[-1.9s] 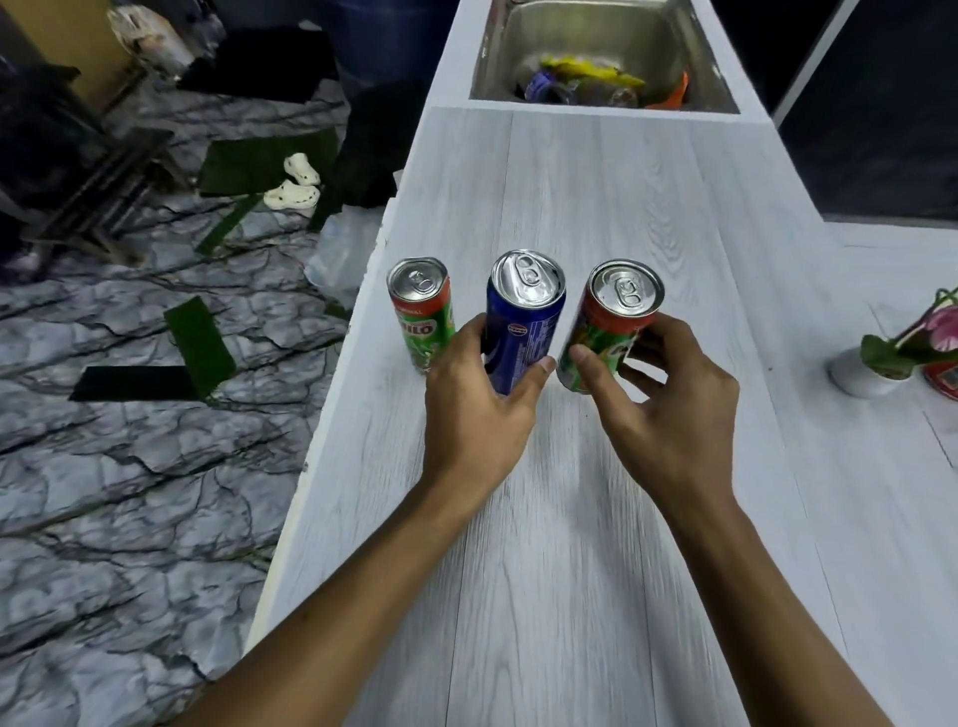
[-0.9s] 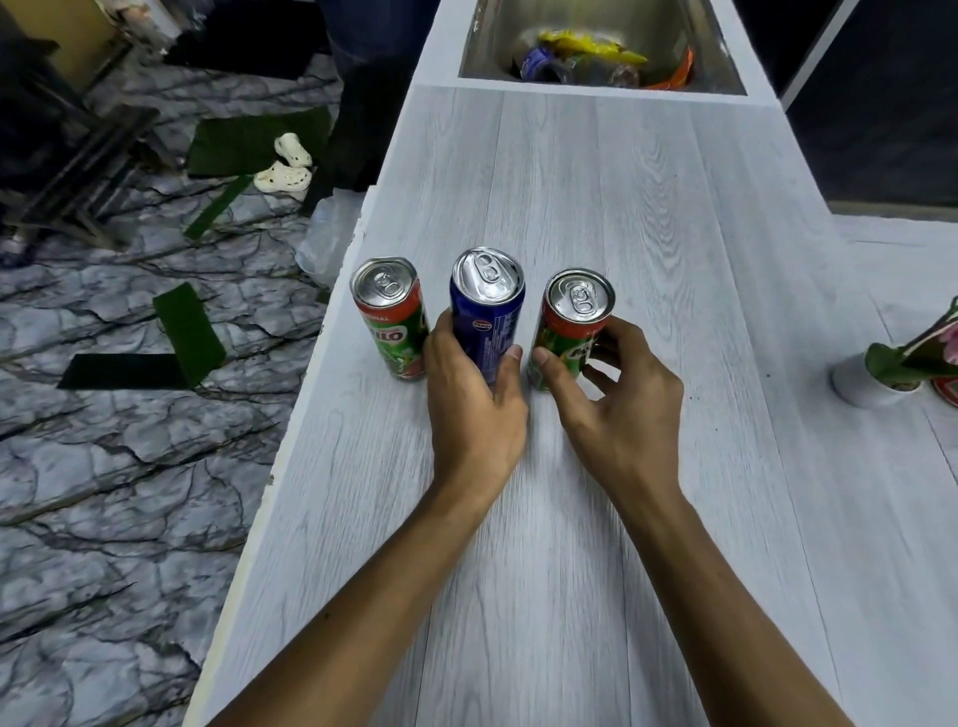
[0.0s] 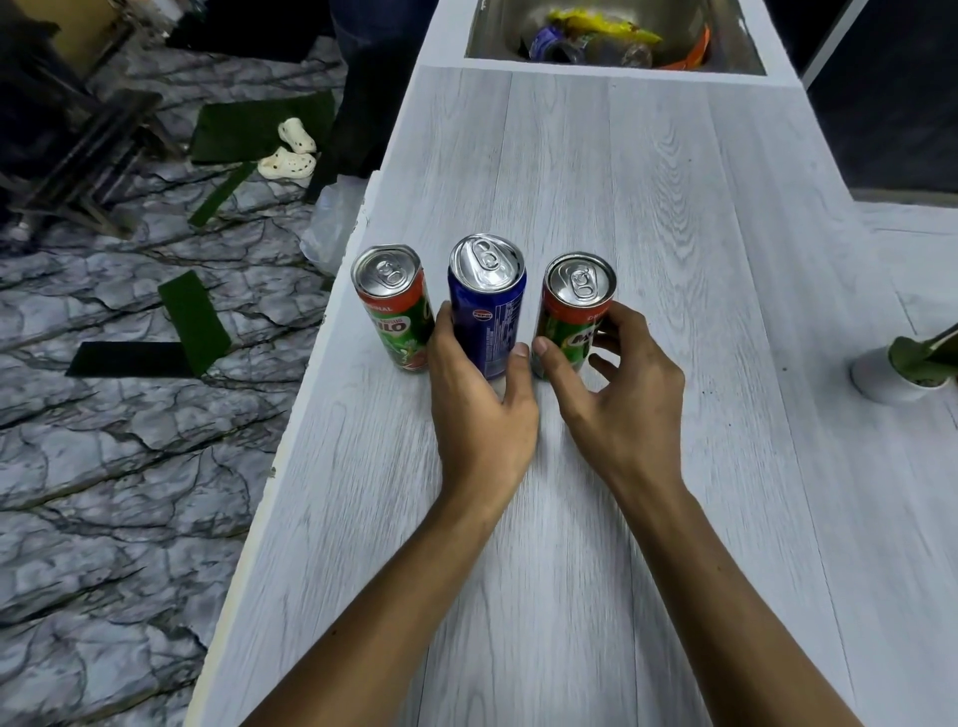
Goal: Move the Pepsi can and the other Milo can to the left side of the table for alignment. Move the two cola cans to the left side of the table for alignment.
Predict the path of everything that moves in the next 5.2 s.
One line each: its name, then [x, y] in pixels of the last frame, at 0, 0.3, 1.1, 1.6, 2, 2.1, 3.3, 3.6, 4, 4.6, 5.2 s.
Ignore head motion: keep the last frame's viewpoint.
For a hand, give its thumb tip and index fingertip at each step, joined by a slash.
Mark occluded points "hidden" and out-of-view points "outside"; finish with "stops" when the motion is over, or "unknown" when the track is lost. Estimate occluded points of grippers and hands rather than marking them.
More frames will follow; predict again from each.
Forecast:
blue Pepsi can: [486, 303] [461, 312] stops
red Coca-Cola can with open top: outside outside outside outside outside outside outside outside outside outside [795, 449]
red Coca-Cola can: hidden hidden outside outside outside outside outside outside outside outside [901, 497]
left hand: [521, 342]/[450, 297] [525, 359]/[444, 313] [593, 491]/[581, 425] [759, 544]/[746, 458] [932, 585]/[919, 501] outside outside outside outside outside [829, 519]/[775, 435]
right hand: [544, 337]/[594, 300] [552, 349]/[610, 305] [634, 503]/[640, 441] [806, 561]/[803, 488] outside outside outside outside outside outside [862, 546]/[921, 470]

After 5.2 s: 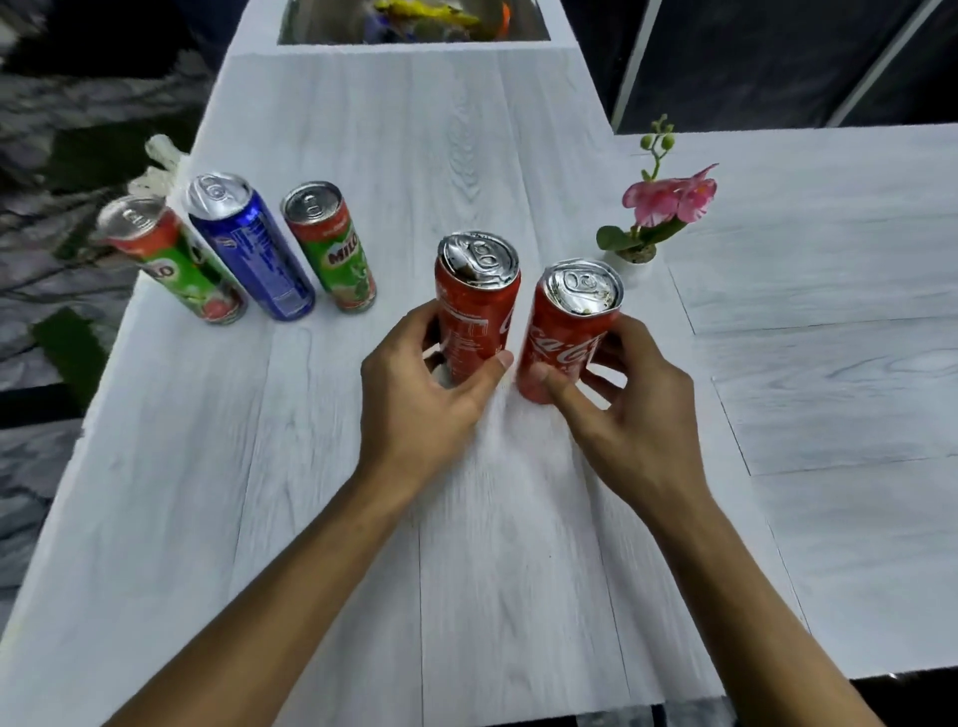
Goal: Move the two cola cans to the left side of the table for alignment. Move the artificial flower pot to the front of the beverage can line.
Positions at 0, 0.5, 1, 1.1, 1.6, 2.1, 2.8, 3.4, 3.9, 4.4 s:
red Coca-Cola can with open top: [476, 303] [412, 214] [415, 214] [415, 215] [415, 226] stops
red Coca-Cola can: [569, 330] [491, 222] [489, 216] [489, 217] [492, 224] stops
left hand: [512, 354]/[468, 297] [447, 254]/[401, 222] [449, 247]/[400, 221] [449, 248]/[399, 222] [451, 253]/[399, 231] [458, 279]/[380, 249] [537, 387]/[516, 322] [607, 375]/[590, 311] [627, 379]/[605, 310] [626, 392]/[601, 326]
right hand: [538, 369]/[584, 308] [460, 250]/[511, 211] [462, 237]/[506, 211] [462, 239]/[506, 210] [468, 246]/[512, 216] [471, 265]/[530, 226] [554, 373]/[581, 325] [637, 323]/[673, 274] [620, 280]/[656, 239] [617, 268]/[640, 244]

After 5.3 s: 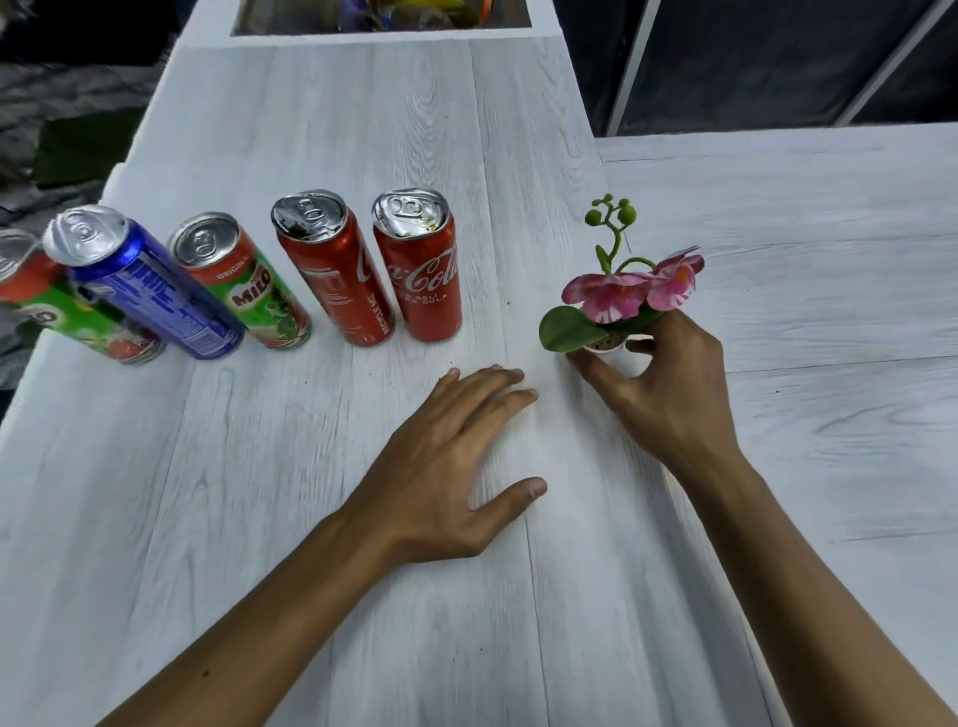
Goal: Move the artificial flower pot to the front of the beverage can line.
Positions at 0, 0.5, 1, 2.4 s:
pink artificial flower in white pot: [614, 313] [496, 385] [319, 401] [264, 383]
left hand: [540, 477]/[531, 389] [377, 528]/[378, 430] [218, 551]/[230, 451] [192, 566]/[196, 470]
right hand: [575, 348]/[603, 313] [468, 422]/[492, 385] [311, 431]/[330, 393] [249, 422]/[283, 376]

